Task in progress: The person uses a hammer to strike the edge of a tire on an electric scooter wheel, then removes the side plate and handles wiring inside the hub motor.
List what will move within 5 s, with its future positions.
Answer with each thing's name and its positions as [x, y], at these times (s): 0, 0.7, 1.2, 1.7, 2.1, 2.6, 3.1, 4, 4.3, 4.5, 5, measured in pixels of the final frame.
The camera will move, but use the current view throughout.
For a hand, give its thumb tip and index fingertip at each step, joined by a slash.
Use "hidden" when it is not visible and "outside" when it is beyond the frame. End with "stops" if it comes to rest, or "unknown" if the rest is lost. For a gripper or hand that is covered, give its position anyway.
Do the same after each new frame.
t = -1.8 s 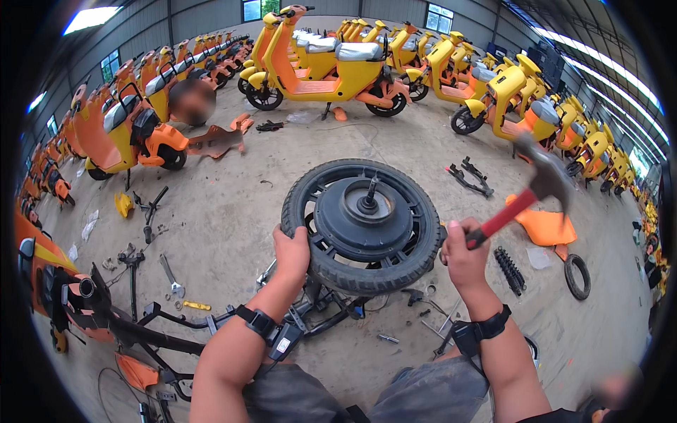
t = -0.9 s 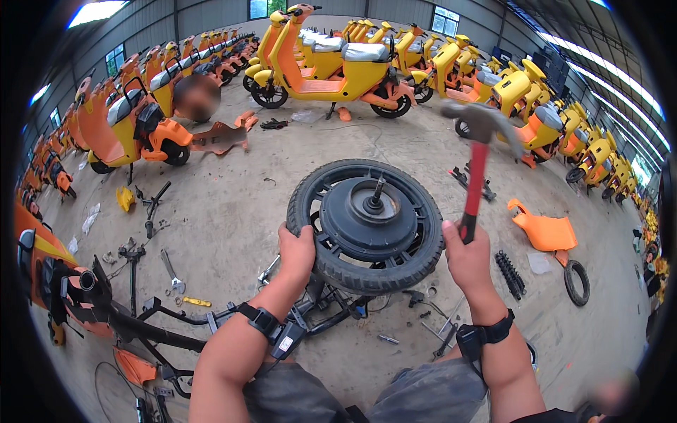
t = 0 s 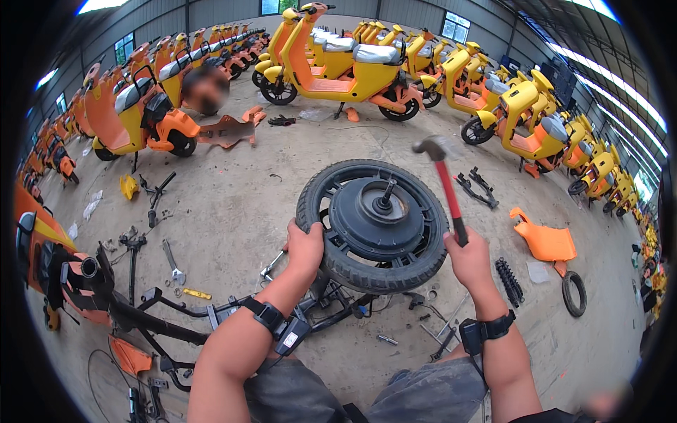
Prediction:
claw hammer with red and black handle: [447, 188] [493, 193] [485, 172] [460, 196] [401, 208] [401, 216] [390, 196] hidden [428, 210] [510, 184] [504, 128]
left hand: [316, 225]/[294, 222] [312, 225]/[293, 220] [305, 223]/[293, 219] [393, 280]/[398, 251] [402, 289]/[404, 261] [389, 276]/[381, 286] [388, 261]/[378, 260] [366, 289]/[360, 280] [379, 305]/[370, 290] [382, 308]/[375, 290] [381, 296]/[374, 285]
right hand: [448, 235]/[454, 243] [452, 230]/[453, 237] [456, 225]/[458, 239] [444, 239]/[436, 254] [398, 275]/[408, 248] [401, 255]/[401, 252] [423, 257]/[404, 250] unknown

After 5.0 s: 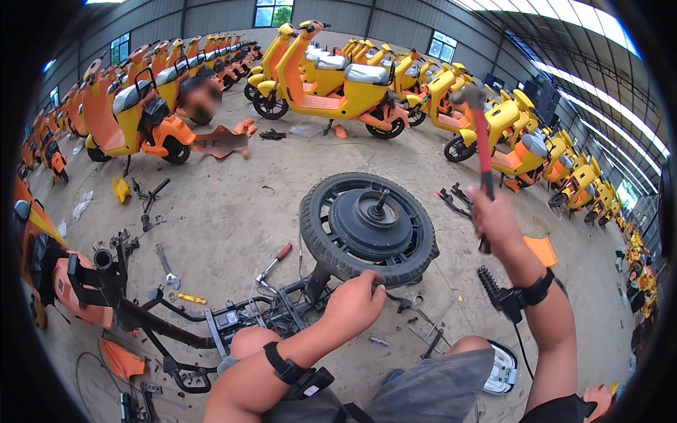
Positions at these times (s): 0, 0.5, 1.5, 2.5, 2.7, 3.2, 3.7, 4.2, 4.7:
claw hammer with red and black handle: [483, 148] [467, 184] [529, 146] [519, 197] [493, 198] [476, 206] [452, 219] [452, 217] [460, 215]
left hand: [382, 288]/[375, 280] [391, 306]/[385, 297] [382, 302]/[378, 290] [345, 245]/[336, 246] [327, 234]/[320, 233] [316, 238]/[280, 231] [334, 237]/[317, 240] [325, 238]/[314, 241] [329, 239]/[322, 240]
right hand: [468, 189]/[479, 206] [471, 203]/[470, 217] [500, 184]/[500, 207] [475, 224]/[476, 244] [459, 232]/[460, 249] [445, 239]/[446, 253] [431, 253]/[435, 267] [433, 251]/[434, 265] [439, 248]/[441, 263]

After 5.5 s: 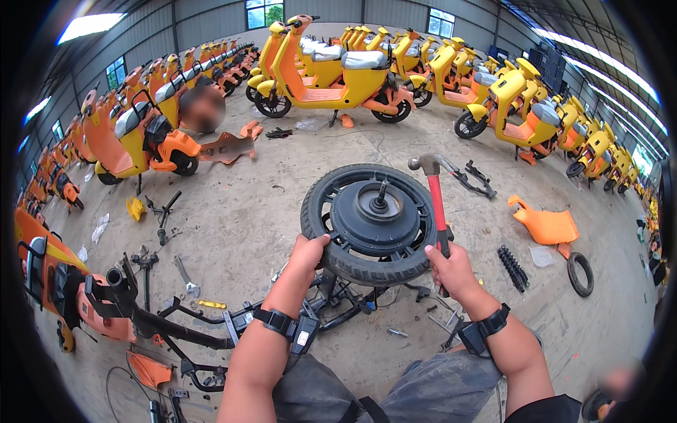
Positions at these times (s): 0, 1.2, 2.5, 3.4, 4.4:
claw hammer with red and black handle: [437, 203] [409, 209] [430, 213] [570, 41] [495, 122]
right hand: [429, 246]/[434, 257] [414, 249]/[418, 259] [434, 254]/[441, 262] [533, 97]/[529, 123] [458, 197]/[460, 210]

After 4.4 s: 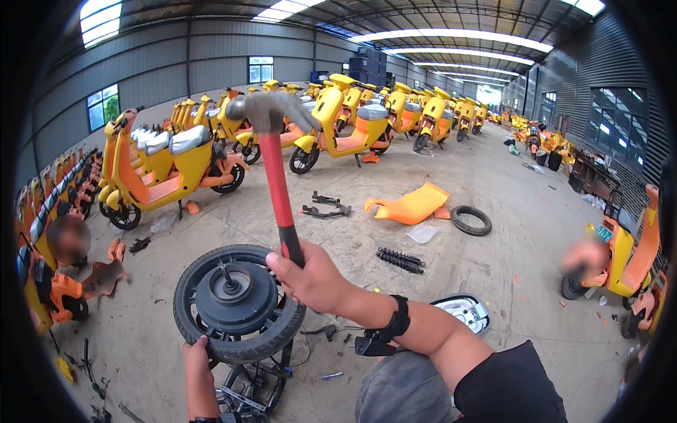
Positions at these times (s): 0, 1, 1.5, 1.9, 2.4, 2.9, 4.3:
claw hammer with red and black handle: [275, 171] [289, 225] [282, 231] [281, 232] [268, 237] [269, 233] [259, 248]
left hand: [204, 338]/[201, 338] [195, 337]/[195, 338] [195, 338]/[196, 339] [192, 343]/[175, 334] [199, 348]/[193, 345] stops
right hand: [268, 260]/[280, 268] [290, 280]/[295, 289] [288, 283]/[293, 292] [286, 283]/[292, 291] [274, 288]/[281, 297] [266, 287]/[273, 295] [264, 296]/[270, 305]

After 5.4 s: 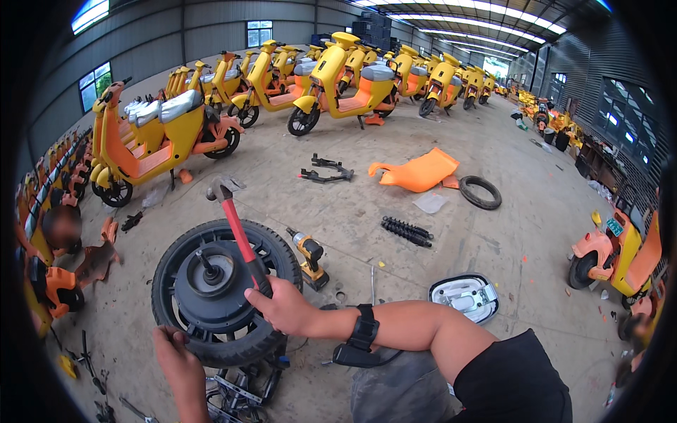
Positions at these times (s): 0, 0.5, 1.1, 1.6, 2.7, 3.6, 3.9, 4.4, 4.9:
left hand: [179, 338]/[178, 337] [187, 330]/[175, 327] [184, 338]/[181, 334] [218, 344]/[212, 341] [213, 343]/[207, 341] [249, 343]/[242, 339] [254, 340]/[250, 330] [264, 339]/[256, 328] [169, 313]/[170, 313]
right hand: [248, 292]/[257, 299] [249, 292]/[259, 301] [255, 291]/[264, 296] [256, 289]/[267, 296] [255, 288]/[269, 297] [256, 290]/[267, 294] [259, 284]/[270, 289] [267, 278]/[278, 284] [255, 289]/[267, 292]

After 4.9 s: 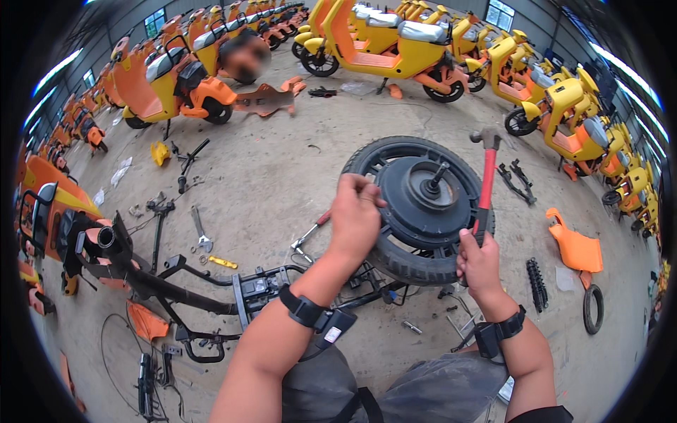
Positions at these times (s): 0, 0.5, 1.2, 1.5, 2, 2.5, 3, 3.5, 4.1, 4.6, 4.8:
claw hammer with red and black handle: [488, 179] [510, 178] [480, 193] [506, 181] [487, 191] [471, 198] [604, 166] hidden [548, 185] [474, 197] [482, 192]
left hand: [371, 186]/[370, 187] [343, 179]/[318, 182] [358, 197]/[333, 198] [358, 196]/[334, 197] [358, 194]/[333, 196] [356, 197]/[330, 196] [362, 196]/[335, 196] stops
right hand: [464, 230]/[467, 240] [485, 231]/[485, 245] [479, 245]/[482, 258] [487, 244]/[489, 256] [479, 252]/[482, 265] [471, 254]/[476, 267] [546, 218]/[542, 241] unknown

